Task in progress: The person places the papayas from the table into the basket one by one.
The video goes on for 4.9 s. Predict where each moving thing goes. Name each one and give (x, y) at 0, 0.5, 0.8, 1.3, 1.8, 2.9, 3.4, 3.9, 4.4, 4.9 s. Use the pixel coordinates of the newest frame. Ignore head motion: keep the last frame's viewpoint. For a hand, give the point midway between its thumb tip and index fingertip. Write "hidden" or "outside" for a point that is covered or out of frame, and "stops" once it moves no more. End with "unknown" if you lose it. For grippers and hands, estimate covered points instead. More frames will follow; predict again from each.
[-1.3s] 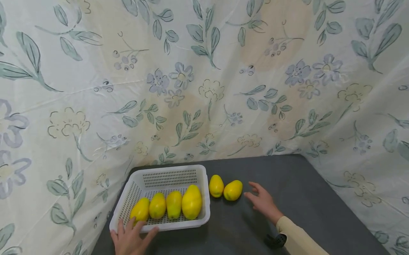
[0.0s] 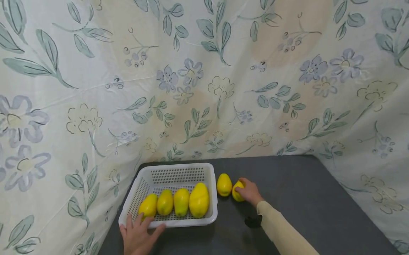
yellow papaya: (240, 191) (243, 192) (249, 189) (254, 189) (255, 193) (226, 189) (202, 196) (189, 204) (176, 213) (176, 213)
right hand: (240, 185) (245, 185) (250, 183) (256, 183) (257, 187) (226, 184) (199, 189) (200, 192) (204, 193) (209, 190)

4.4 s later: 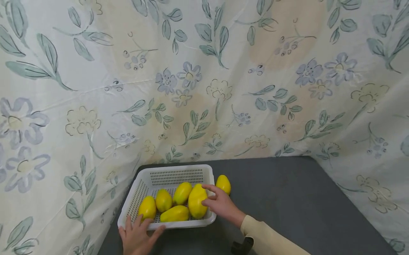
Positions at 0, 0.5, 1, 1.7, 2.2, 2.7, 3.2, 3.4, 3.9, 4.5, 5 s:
right hand: (202, 194) (207, 192) (239, 190) (261, 200) (261, 201) (260, 200) (244, 187) (238, 183) (229, 179) (222, 184) (222, 184)

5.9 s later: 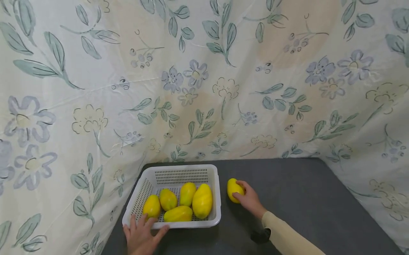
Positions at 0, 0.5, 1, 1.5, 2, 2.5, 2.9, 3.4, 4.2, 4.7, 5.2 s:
yellow papaya: (235, 191) (246, 199) (251, 203) (252, 204) (235, 194) (205, 189) (187, 206) (191, 209) stops
right hand: (237, 188) (248, 196) (254, 200) (255, 201) (238, 191) (206, 189) (204, 192) (208, 193) (217, 192) (256, 192) (285, 201)

